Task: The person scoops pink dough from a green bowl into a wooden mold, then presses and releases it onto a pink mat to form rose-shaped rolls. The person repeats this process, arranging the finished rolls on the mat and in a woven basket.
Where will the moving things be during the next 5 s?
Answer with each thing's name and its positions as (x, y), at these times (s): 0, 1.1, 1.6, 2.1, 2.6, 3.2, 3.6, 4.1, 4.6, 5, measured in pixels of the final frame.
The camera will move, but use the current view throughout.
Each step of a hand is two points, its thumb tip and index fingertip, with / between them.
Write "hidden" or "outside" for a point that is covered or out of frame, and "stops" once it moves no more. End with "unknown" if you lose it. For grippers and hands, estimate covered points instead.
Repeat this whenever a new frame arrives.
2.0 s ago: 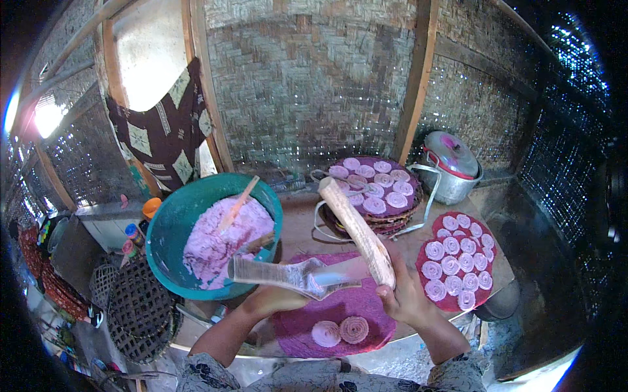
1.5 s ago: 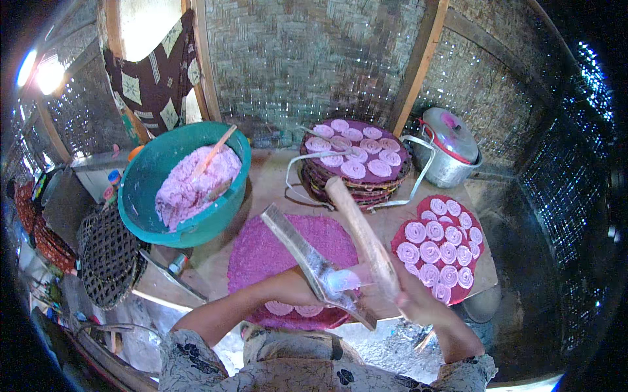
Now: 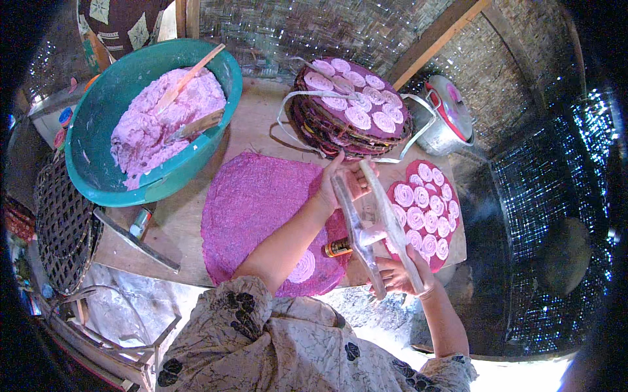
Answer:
dark wooden mold with can nozzle: (357, 239) (366, 226) (368, 228) (366, 247) (369, 249) (373, 242) (361, 231) (351, 207) (353, 199) (354, 194)
light wooden plunger with white piston: (391, 225) (394, 218) (397, 221) (391, 240) (392, 242) (401, 237) (389, 229) (369, 196) (369, 186) (371, 182)
left hand: (341, 149)/(369, 158) (332, 133)/(360, 142) (335, 133)/(362, 143) (333, 154)/(360, 168) (341, 155)/(363, 166) (340, 126)/(359, 139) (319, 113)/(348, 130) (306, 123)/(330, 131) (302, 118)/(322, 123) (302, 111)/(323, 118)
right hand: (411, 244)/(372, 264) (414, 248)/(391, 261) (413, 251)/(396, 262) (408, 270)/(392, 277) (389, 261)/(356, 258) (389, 244)/(355, 243) (396, 239)/(360, 242) (394, 211)/(373, 230) (396, 203)/(381, 228) (399, 200)/(386, 225)

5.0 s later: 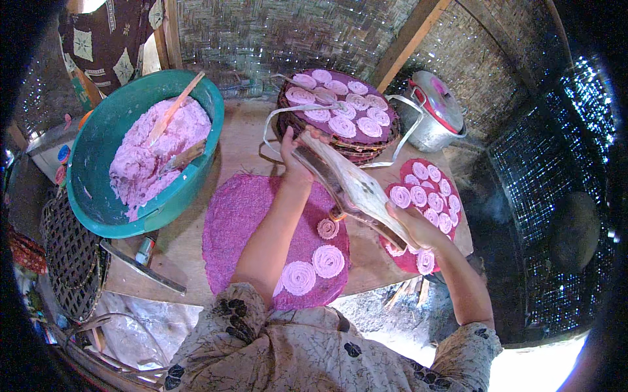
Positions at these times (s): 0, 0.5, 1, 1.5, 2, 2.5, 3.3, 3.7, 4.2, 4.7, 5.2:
dark wooden mold with can nozzle: (345, 204) (344, 204) (333, 221) (336, 219) (328, 219) (313, 223) (313, 228) (313, 233) (296, 239) (318, 237) (317, 236)
light wooden plunger with white piston: (360, 189) (357, 188) (350, 209) (354, 204) (349, 206) (328, 209) (325, 211) (326, 217) (307, 222) (331, 223) (332, 222)
left hand: (286, 128)/(306, 132) (285, 127)/(303, 131) (281, 147)/(289, 153) (278, 144)/(288, 150) (267, 133)/(278, 143) (250, 149)/(270, 155) (240, 156)/(258, 159) (242, 161)/(255, 167) (228, 166)/(239, 175) (259, 165)/(268, 175) (256, 167)/(260, 177)
right hand: (389, 204)/(381, 230) (383, 204)/(382, 231) (383, 214)/(350, 231) (344, 233)/(337, 237) (334, 228)/(332, 226) (355, 218)/(344, 249) (353, 214)/(356, 244) (353, 221)/(360, 250) (337, 228)/(349, 257) (359, 232)/(362, 257) (349, 235)/(329, 236)

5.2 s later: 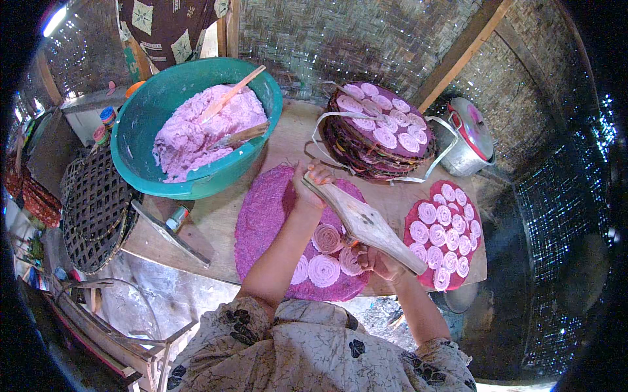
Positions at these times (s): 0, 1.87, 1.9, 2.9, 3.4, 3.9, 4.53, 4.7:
dark wooden mold with can nozzle: (349, 233) (291, 300) (292, 303) (57, 88) (107, 59) (106, 96) (114, 42) (131, 54)
light wooden plunger with white piston: (365, 221) (297, 294) (296, 297) (208, 41) (132, 65) (133, 50) (88, 67) (78, 71)
dark wooden spatula: (244, 135) (244, 135) (244, 135) (244, 135) (210, 138) (207, 145) (201, 141) (206, 95)
left hand: (304, 160)/(306, 169) (320, 308)/(316, 293) (323, 304)/(318, 290) (62, 81)/(78, 53) (128, 60)/(122, 48) (130, 66)/(119, 64) (129, 34)/(112, 32) (138, 48)/(131, 39)
right hand: (379, 237)/(359, 236) (322, 251)/(311, 249) (319, 248)/(306, 244) (292, 18)/(275, 18) (241, 126)/(237, 122) (249, 136)/(251, 134) (231, 123)/(249, 116) (241, 93)/(248, 90)

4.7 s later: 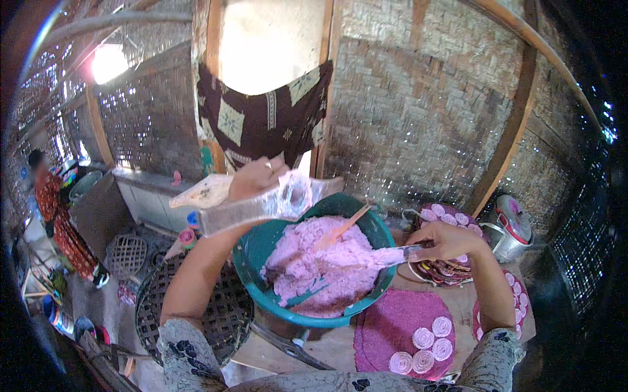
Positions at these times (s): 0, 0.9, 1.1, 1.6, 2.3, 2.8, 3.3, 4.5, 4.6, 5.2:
dark wooden mold with can nozzle: (285, 198) (290, 197) (290, 197) (268, 190) (289, 175) (294, 179) (295, 201) (320, 281) (332, 291) (369, 343)
light wooden plunger with white piston: (208, 192) (209, 226) (209, 223) (199, 240) (221, 230) (228, 227) (226, 225) (431, 267) (431, 274) (414, 337)
dark wooden spatula: (378, 257) (356, 229) (371, 204) (351, 225) (348, 190) (324, 214) (318, 214) (382, 270) stops
left hand: (293, 194)/(283, 181) (305, 209)/(300, 196) (298, 196)/(291, 184) (291, 197)/(285, 187) (303, 176)/(294, 170) (300, 178)/(292, 170) (305, 191)/(298, 183) (337, 286)/(335, 269) (351, 303)/(352, 284) (381, 363)/(388, 339)
right hand: (410, 259)/(402, 250) (400, 254)/(395, 237) (421, 231)/(419, 218) (406, 247)/(403, 232) (360, 238)/(357, 214) (344, 262)/(342, 240) (351, 251)/(341, 233) (438, 279)/(414, 259) (423, 302)/(427, 260) (434, 365)/(415, 331)

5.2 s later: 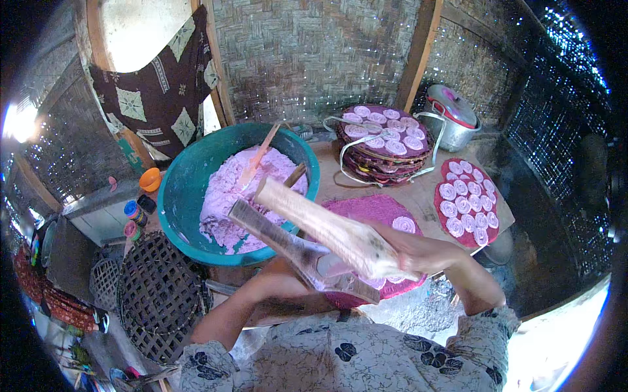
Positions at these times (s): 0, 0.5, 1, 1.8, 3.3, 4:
dark wooden mold with can nozzle: (316, 265) (435, 228) (484, 173) (496, 185) (413, 264) (368, 261)
light wooden plunger with white piston: (355, 245) (491, 234) (523, 174) (528, 185) (446, 212) (374, 223)
green bowl of pink dough: (238, 194) (238, 194) (242, 191) (224, 182) stops
pink mesh mat: (365, 245) (365, 245) (365, 245) (376, 245) (367, 260) (367, 260)
left hand: (337, 284)/(337, 255) (320, 248)/(315, 237) (307, 218)/(305, 218) (351, 239)/(344, 221) (440, 233)/(410, 158) (285, 228)/(311, 200)
right hand: (389, 276)/(358, 238) (470, 258)/(418, 242) (506, 212)/(462, 188) (516, 225)/(479, 200) (457, 224)/(410, 250) (414, 214)/(396, 257)

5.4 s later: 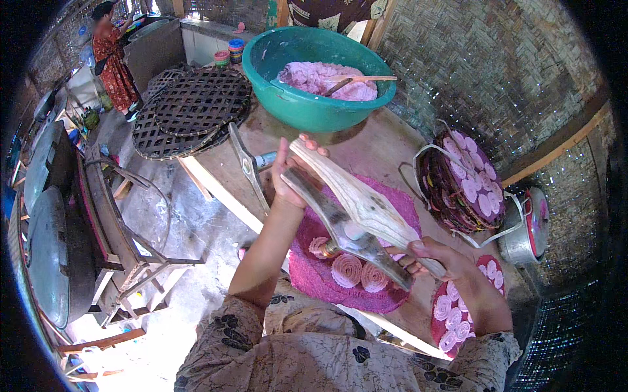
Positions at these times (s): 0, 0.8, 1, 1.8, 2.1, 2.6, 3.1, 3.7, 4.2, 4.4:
dark wooden mold with can nozzle: (343, 235) (363, 225) (362, 223) (358, 214) (365, 213) (375, 221) (383, 221) (374, 218) (380, 230) (379, 216)
light wooden plunger with white piston: (369, 208) (384, 206) (386, 206) (380, 203) (393, 204) (404, 210) (407, 208) (390, 201) (394, 210) (392, 200)
pink mesh mat: (353, 245) (353, 245) (353, 245) (360, 245) (363, 247) (371, 249) stops
left hand: (281, 139)/(301, 139) (311, 131)/(333, 136) (316, 160)/(333, 175) (312, 215)/(318, 222) (309, 232)/(313, 230) (315, 202)/(320, 177) (337, 127)/(365, 135) (317, 136)/(339, 142) (323, 140)/(343, 147) (326, 128)/(343, 135)
right hand: (414, 244)/(394, 258) (416, 245)/(403, 250) (417, 250)/(402, 253) (403, 249)/(388, 250) (413, 255)/(397, 250) (427, 268)/(412, 255) (435, 228)/(403, 248) (418, 222)/(401, 240) (426, 231)/(413, 255) (419, 225)/(409, 246)

